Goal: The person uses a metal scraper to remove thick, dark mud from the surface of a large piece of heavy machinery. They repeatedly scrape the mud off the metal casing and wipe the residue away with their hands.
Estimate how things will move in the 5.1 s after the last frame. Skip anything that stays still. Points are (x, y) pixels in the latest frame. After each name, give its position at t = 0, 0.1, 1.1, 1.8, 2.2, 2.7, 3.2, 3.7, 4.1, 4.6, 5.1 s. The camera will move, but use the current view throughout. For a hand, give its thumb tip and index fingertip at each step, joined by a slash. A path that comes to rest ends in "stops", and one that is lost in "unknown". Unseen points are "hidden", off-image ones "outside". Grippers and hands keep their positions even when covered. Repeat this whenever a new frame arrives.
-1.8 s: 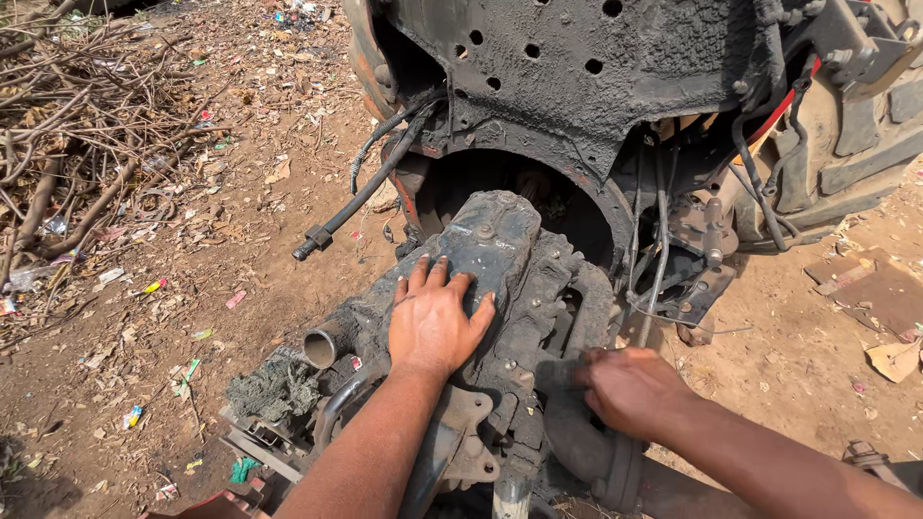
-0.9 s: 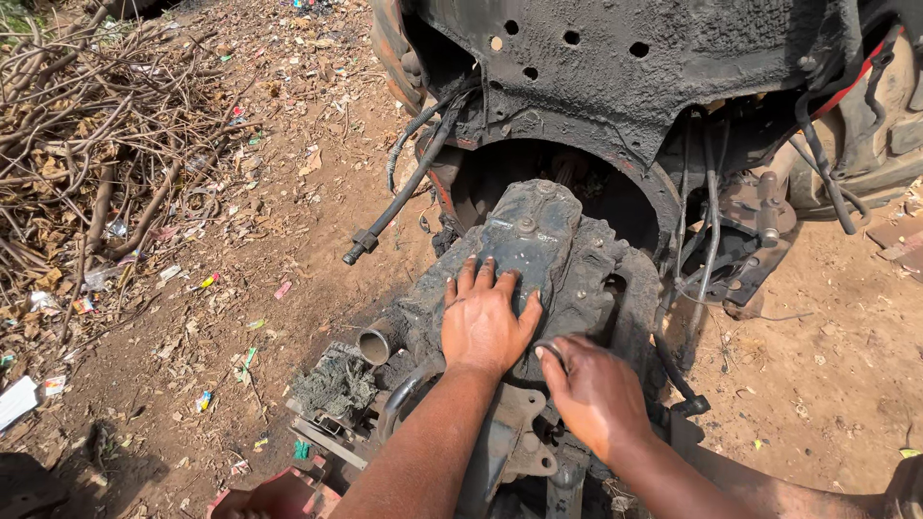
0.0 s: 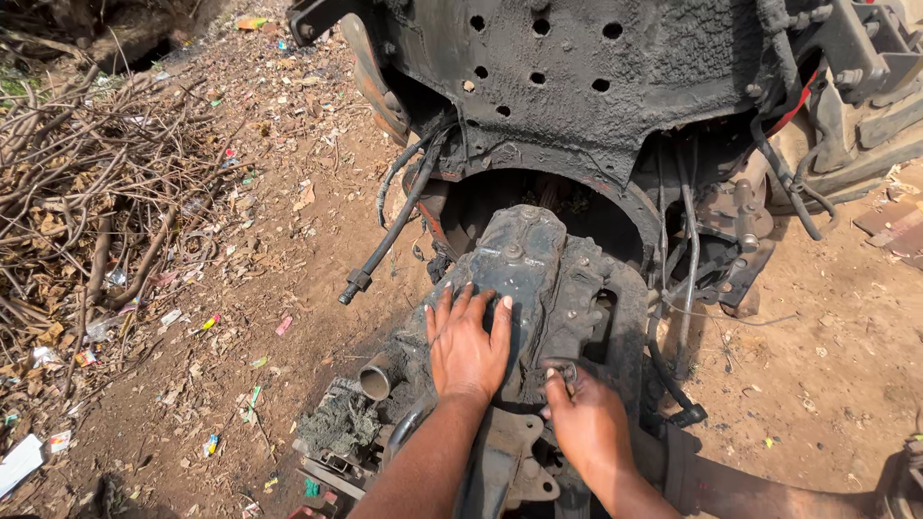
flat metal scraper: (560, 371) (554, 370) (551, 377) (558, 356) (535, 360) (555, 380) (529, 386) (546, 377) (542, 404) (542, 378) (494, 400)
left hand: (504, 304)/(487, 294) (506, 305)/(487, 294) (514, 319)/(480, 280) (522, 346)/(471, 298) (518, 369)/(468, 323) (506, 369)/(473, 327) (509, 380)/(474, 338) (503, 381)/(470, 341) (506, 381)/(474, 343) (474, 411)/(442, 388) (464, 388)/(471, 409)
right hand: (554, 381)/(552, 376) (559, 356)/(549, 349) (546, 391)/(544, 381) (543, 375)/(536, 353) (533, 368)/(526, 349) (547, 385)/(538, 368) (530, 386)/(521, 366) (543, 397)/(536, 383) (542, 402)/(534, 374) (557, 374)/(549, 356) (524, 391)/(527, 355)

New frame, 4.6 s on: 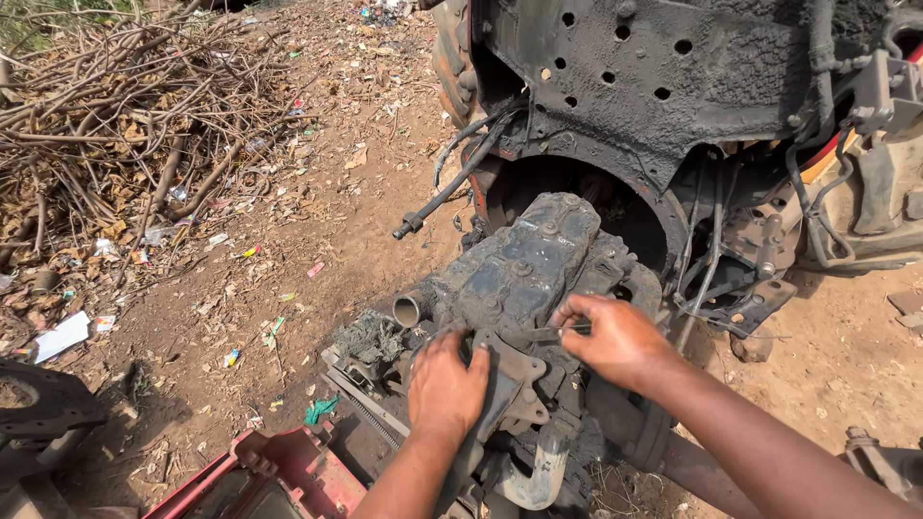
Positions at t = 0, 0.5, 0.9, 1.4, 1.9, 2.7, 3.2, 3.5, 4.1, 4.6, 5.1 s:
flat metal scraper: (555, 333) (509, 340) (518, 348) (550, 344) (579, 373) (606, 385) (582, 322) (505, 300) (506, 270) stops
dirty grey-green rag: (371, 339) (371, 339) (371, 339) (371, 339) (371, 339) (371, 339) (371, 324) (398, 297) (558, 197) (534, 219) (502, 198)
left hand: (490, 350)/(464, 330) (485, 328)/(487, 349) (485, 321)/(479, 349) (497, 323)/(486, 325) (495, 343)/(479, 338) (447, 340)/(422, 329) (370, 342)/(339, 330) (401, 319)/(364, 293) (456, 248)/(491, 234) (374, 261)/(476, 243) (495, 267)/(504, 265)
right hand: (568, 335)/(564, 321) (537, 341)/(545, 314) (581, 310)/(584, 279) (570, 365)/(573, 330) (558, 383)/(566, 359) (606, 399)/(610, 387) (579, 336)/(584, 321) (519, 318)/(530, 305) (560, 167)/(540, 167) (542, 201)/(540, 191) (501, 187)/(490, 173)

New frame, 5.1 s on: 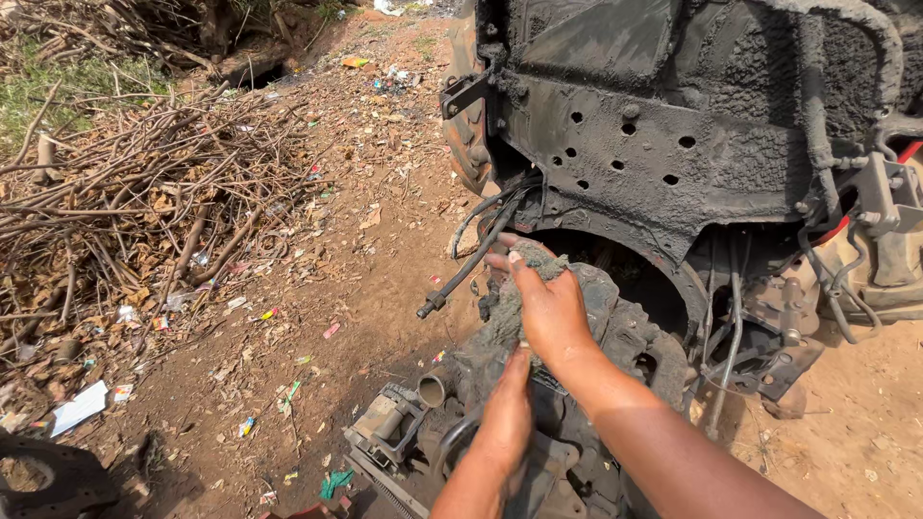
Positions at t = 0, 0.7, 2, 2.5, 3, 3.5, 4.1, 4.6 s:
flat metal scraper: (549, 382) (549, 382) (549, 382) (549, 382) (514, 359) (518, 355) (506, 373) (494, 390)
dirty grey-green rag: (519, 288) (419, 326) (462, 403) hidden hidden hidden hidden hidden
left hand: (511, 341)/(518, 334) (403, 313)/(430, 319) (439, 363)/(422, 409) (359, 445)/(348, 477) (347, 447)/(338, 461) (353, 457)/(346, 454) (406, 487)/(404, 459) (483, 359)/(474, 344)
right hand: (515, 267)/(503, 249) (482, 382)/(446, 370) (565, 297)/(539, 307) (548, 339)/(550, 323) (534, 371)/(537, 353) (537, 360)/(544, 345) (515, 375)/(511, 360) (519, 382)/(519, 358)

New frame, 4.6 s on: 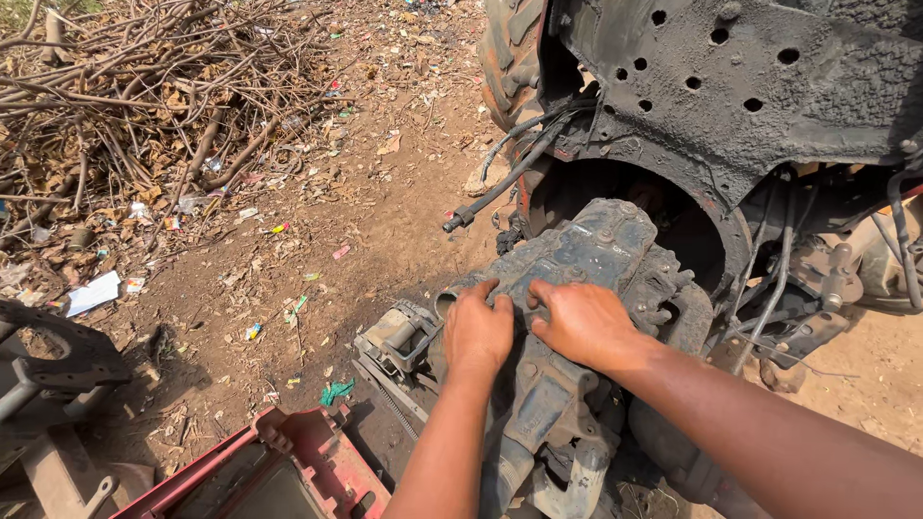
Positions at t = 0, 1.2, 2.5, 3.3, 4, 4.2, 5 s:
flat metal scraper: (535, 311) (525, 293) (518, 279) (502, 268) (527, 282) (494, 268) (477, 255)
left hand: (501, 298)/(491, 282) (513, 303)/(508, 284) (494, 302)/(487, 305) (491, 306)/(482, 314) (460, 283)/(456, 295) (436, 277)/(429, 287) (417, 256)/(423, 278)
right hand: (537, 326)/(539, 302) (522, 297)/(520, 276) (513, 283)/(529, 279) (496, 265)/(505, 255) (524, 290)/(547, 291) (491, 282)/(504, 269) (478, 274)/(485, 261)

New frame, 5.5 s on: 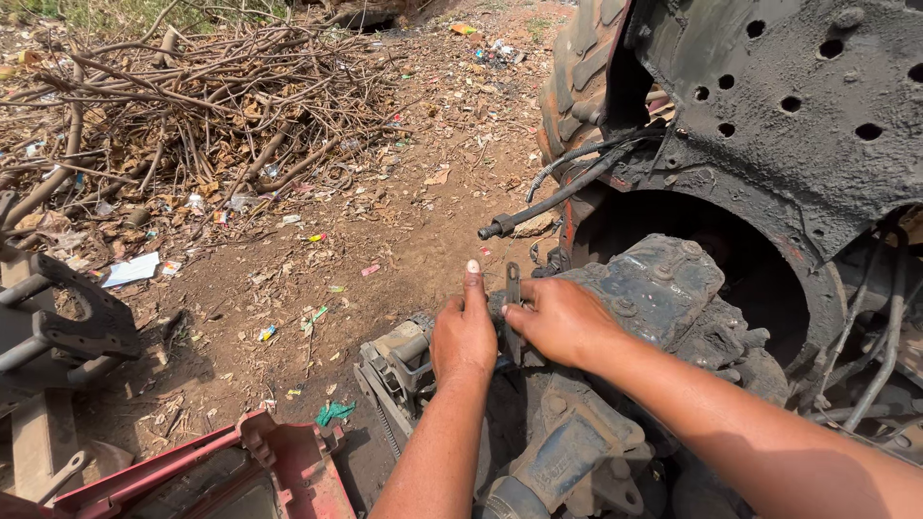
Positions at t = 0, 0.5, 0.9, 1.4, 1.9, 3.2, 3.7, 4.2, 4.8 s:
flat metal scraper: (513, 307) (562, 334) (580, 321) (563, 338) (605, 347) (635, 376) (611, 382) (643, 379) (653, 466)
left hand: (473, 261)/(475, 300) (524, 286)/(502, 326) (527, 276)/(504, 301) (529, 278)/(507, 301) (565, 311)/(548, 335) (558, 292)/(536, 320) (562, 293)/(539, 322) stops
right hand: (512, 303)/(529, 291) (552, 352)/(553, 342) (570, 337)/(575, 327) (562, 343)/(573, 335) (580, 364)/(587, 350) (614, 388)/(620, 403) (603, 386)/(659, 416) (613, 399)/(678, 432) (651, 482)/(637, 459)

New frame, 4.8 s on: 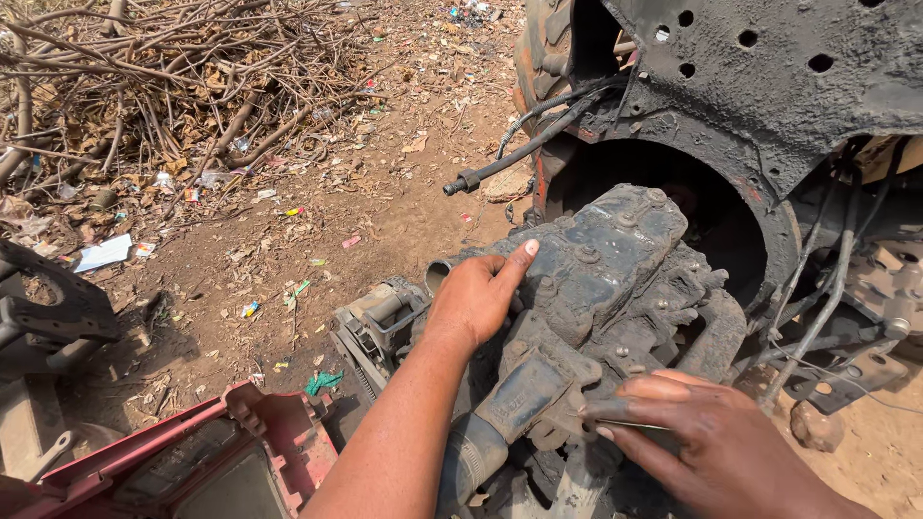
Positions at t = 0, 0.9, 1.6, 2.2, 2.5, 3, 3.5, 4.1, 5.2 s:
flat metal scraper: (623, 421) (656, 441) (569, 335) (671, 414) (634, 379) (623, 320) (617, 313) (601, 298) (606, 278)
left hand: (533, 251)/(511, 283) (533, 258)/(509, 284) (510, 248)/(495, 282) (523, 263)/(501, 286) (528, 268)/(506, 291) (529, 277)/(506, 294) (527, 281)/(503, 294) (523, 298)/(513, 293) (523, 291)/(506, 294)
right hand: (620, 435)/(608, 415) (616, 428)/(611, 411) (545, 310)/(584, 342) (628, 405)/(612, 404) (616, 388)/(593, 375) (630, 308)/(603, 315) (611, 312)/(585, 318) (606, 286)/(593, 307) (586, 283)/(582, 312)

